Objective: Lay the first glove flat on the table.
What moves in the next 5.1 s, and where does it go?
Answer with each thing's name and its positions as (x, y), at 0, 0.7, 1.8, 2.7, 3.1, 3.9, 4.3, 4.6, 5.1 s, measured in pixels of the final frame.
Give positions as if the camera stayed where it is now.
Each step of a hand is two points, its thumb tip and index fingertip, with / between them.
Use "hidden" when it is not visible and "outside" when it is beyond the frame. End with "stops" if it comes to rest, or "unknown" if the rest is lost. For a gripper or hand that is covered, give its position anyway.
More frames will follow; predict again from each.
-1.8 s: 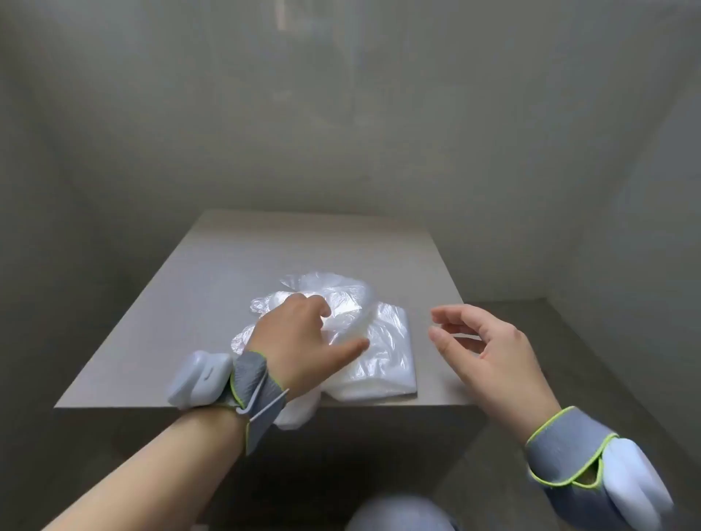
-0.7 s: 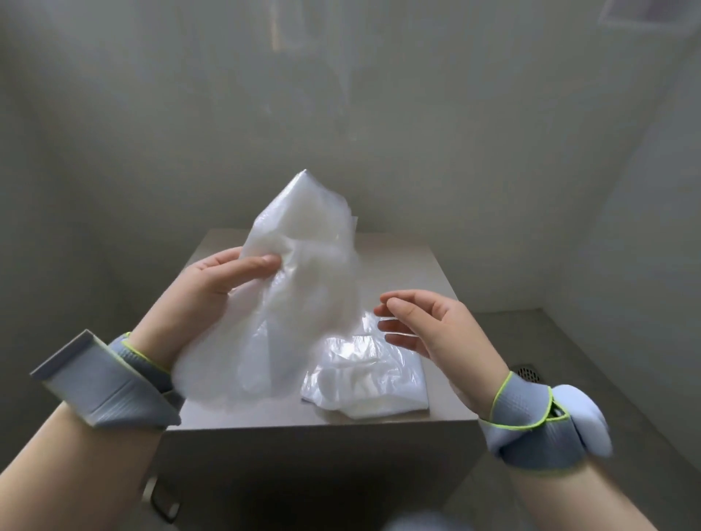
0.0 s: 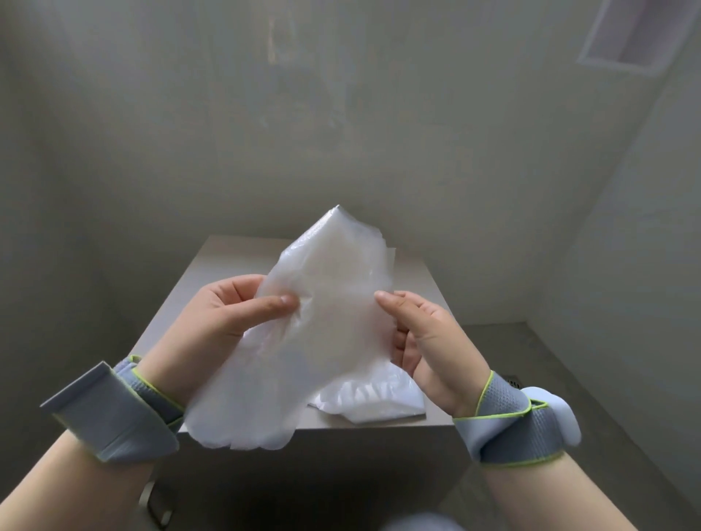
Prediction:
stack of plastic gloves: (307, 334) (260, 307) (350, 372) stops
clear plastic glove: hidden hidden hidden hidden hidden hidden (378, 390) (379, 383) (371, 348)
left hand: (299, 303)/(311, 304) (216, 278)/(241, 287) (308, 346)/(311, 339) (402, 357)/(384, 333) (397, 369)/(384, 346) (377, 371)/(373, 368) (377, 371)/(373, 366) (375, 363)/(374, 366) (356, 338)/(357, 338)
right hand: (369, 298)/(370, 299) (289, 249)/(287, 245) (393, 343)/(404, 334) (450, 349)/(450, 337) (461, 357)/(461, 346) (446, 340)/(444, 332) (439, 342)/(436, 337) (440, 337)/(436, 331) (406, 276)/(412, 309)

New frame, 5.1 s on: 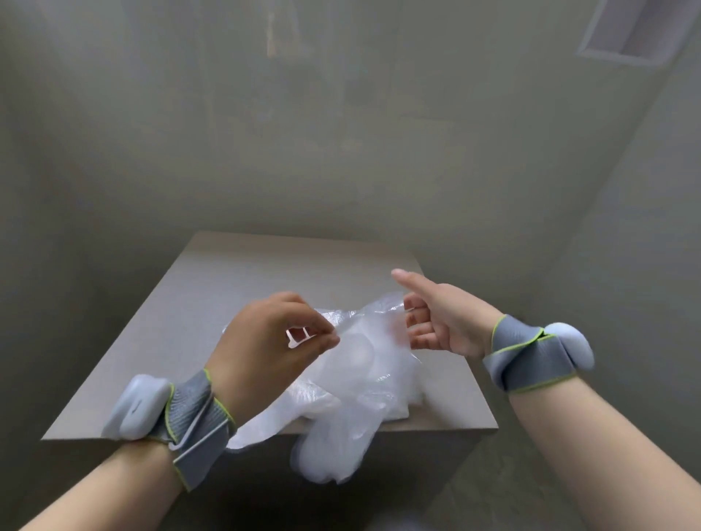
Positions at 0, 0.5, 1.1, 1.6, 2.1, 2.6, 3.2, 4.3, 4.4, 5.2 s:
clear plastic glove: (350, 350) (326, 334) (351, 272) (365, 247) (385, 187) (394, 244) (387, 275) (379, 274) (380, 276) (370, 275)
left hand: (335, 340)/(336, 340) (298, 324)/(294, 320) (291, 275)/(308, 314) (316, 243)/(329, 244) (329, 144)/(332, 158) (318, 217)/(291, 207) (384, 268)/(377, 259) (360, 287)/(357, 265) stops
right hand: (390, 275)/(397, 310) (345, 261)/(345, 271) (363, 181)/(353, 203) (415, 177)/(411, 183) (435, 163)/(437, 164) (410, 272)/(407, 268) (410, 287)/(411, 282) (412, 241)/(408, 235) (413, 242)/(409, 237) (374, 284)/(378, 270)

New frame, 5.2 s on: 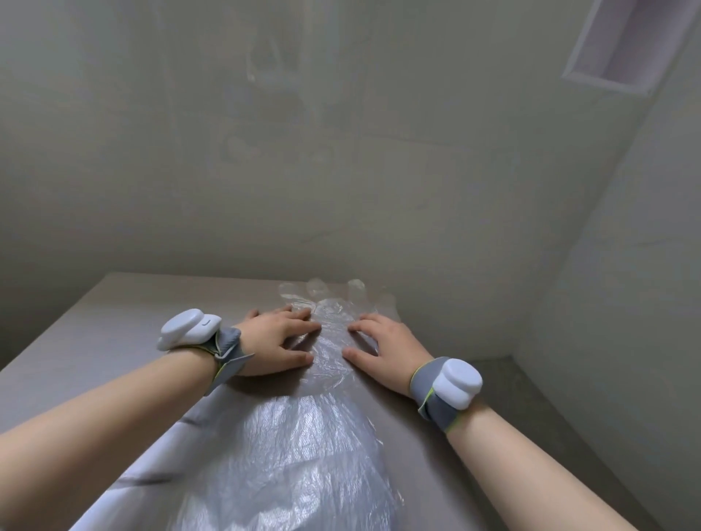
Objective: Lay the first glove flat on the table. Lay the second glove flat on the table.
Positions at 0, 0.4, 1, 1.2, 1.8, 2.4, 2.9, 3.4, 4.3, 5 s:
clear plastic glove: hidden hidden hidden hidden outside (300, 505) (146, 438) outside (10, 304) (147, 265)
left hand: (316, 356)/(323, 319) (307, 330)/(304, 299) (295, 470)/(297, 429) outside/(327, 475) outside/(328, 510) (280, 519)/(296, 495) (8, 431)/(129, 419) unknown
right hand: (339, 347)/(345, 325) (342, 339)/(347, 316) (408, 448)/(396, 416) (441, 524)/(430, 506) outside (402, 486)/(396, 457) (290, 386)/(284, 378) (158, 270)/(154, 284) (249, 307)/(238, 307) (264, 310)/(257, 310)

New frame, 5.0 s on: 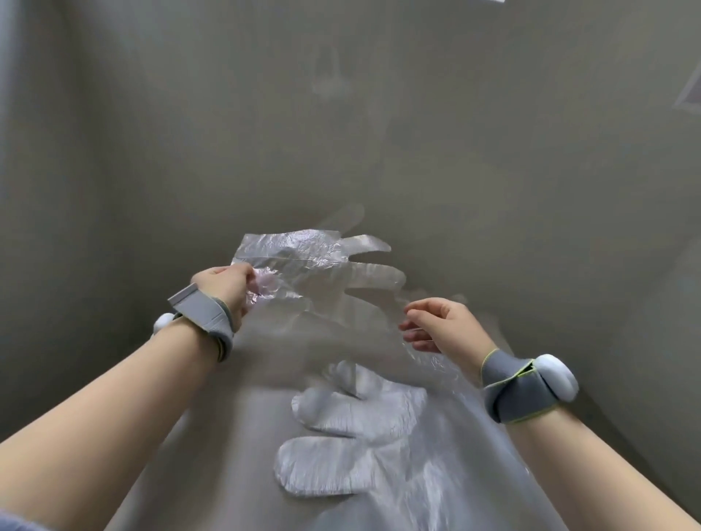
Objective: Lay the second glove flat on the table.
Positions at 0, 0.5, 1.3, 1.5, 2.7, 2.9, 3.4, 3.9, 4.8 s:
clear plastic glove: (318, 268) (300, 320) (302, 322) (292, 313) (302, 309) (301, 309) (301, 309) (296, 308) (275, 311)
left hand: (253, 273)/(255, 272) (247, 323)/(244, 319) (285, 340)/(298, 327) (293, 326)/(292, 326) (320, 325)/(316, 332) (316, 324)/(311, 334) (322, 324)/(315, 331) (324, 327)/(314, 342) (348, 380)/(336, 335)
right hand: (409, 314)/(401, 313) (391, 324)/(383, 320) (395, 330)/(387, 327) (397, 332)/(389, 328) (408, 340)/(400, 335) (407, 341)/(399, 335) (432, 340)/(427, 335) (439, 347)/(435, 344) (459, 377)/(447, 352)

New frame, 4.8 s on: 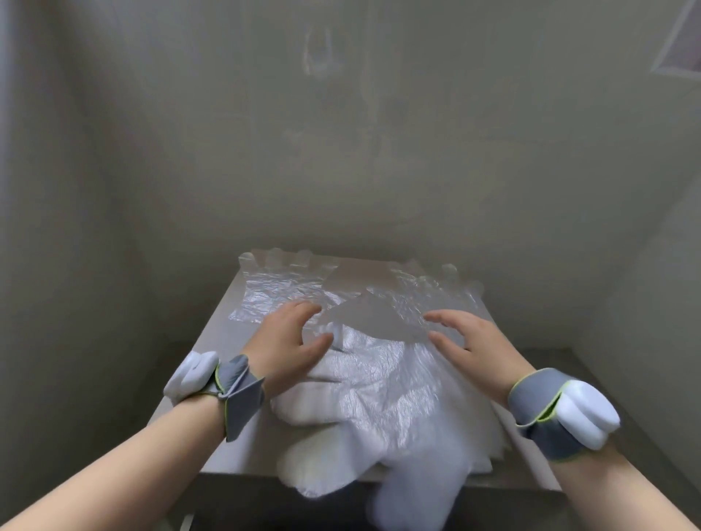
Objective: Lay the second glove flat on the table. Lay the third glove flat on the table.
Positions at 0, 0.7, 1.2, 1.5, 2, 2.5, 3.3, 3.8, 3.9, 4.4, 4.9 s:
clear plastic glove: hidden hidden hidden (454, 429) (451, 435) (427, 466) (343, 380) (335, 335) (333, 322) (338, 255) (368, 275)
left hand: (330, 330)/(322, 297) (462, 431)/(443, 378) (484, 447)/(444, 401) (475, 436)/(446, 411) (449, 411)/(441, 414) (428, 423)/(426, 427) (300, 310)/(299, 317) (281, 246)/(281, 251) (279, 237)/(279, 241) (272, 191)/(273, 190) (305, 285)/(296, 261)
right hand: (428, 326)/(420, 307) (545, 427)/(535, 408) (557, 442)/(549, 421) (558, 442)/(551, 423) (539, 430)/(531, 409) (465, 389)/(463, 385) (394, 299)/(397, 317) (402, 237)/(395, 247) (401, 230)/(391, 239) (388, 183)/(385, 188) (405, 227)/(398, 229)

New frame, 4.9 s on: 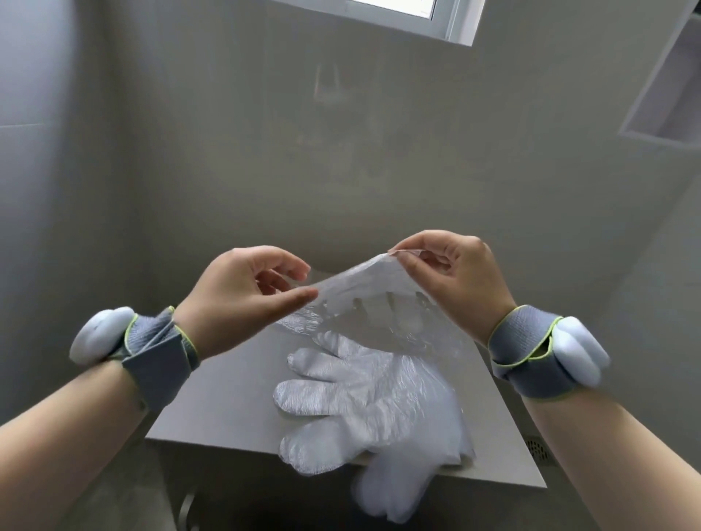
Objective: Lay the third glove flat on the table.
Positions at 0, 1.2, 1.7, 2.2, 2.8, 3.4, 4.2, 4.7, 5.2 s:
clear plastic glove: (367, 287) (385, 262) (351, 230) (317, 254) (296, 279) (296, 298) (294, 303) (293, 305) (286, 304)
left hand: (318, 291)/(312, 273) (370, 200)/(375, 211) (306, 184)/(305, 190) (272, 236)/(269, 241) (266, 289)/(265, 290) (266, 283)/(264, 299) (256, 305)/(259, 310) (251, 310)/(254, 316) (259, 294)/(254, 284)
right hand: (398, 252)/(393, 253) (369, 344)/(357, 350) (383, 255)/(373, 261) (357, 245)/(359, 250) (325, 251)/(329, 258) (343, 285)/(344, 286) (341, 311)/(349, 300) (344, 296)/(353, 287) (326, 308)/(325, 306)

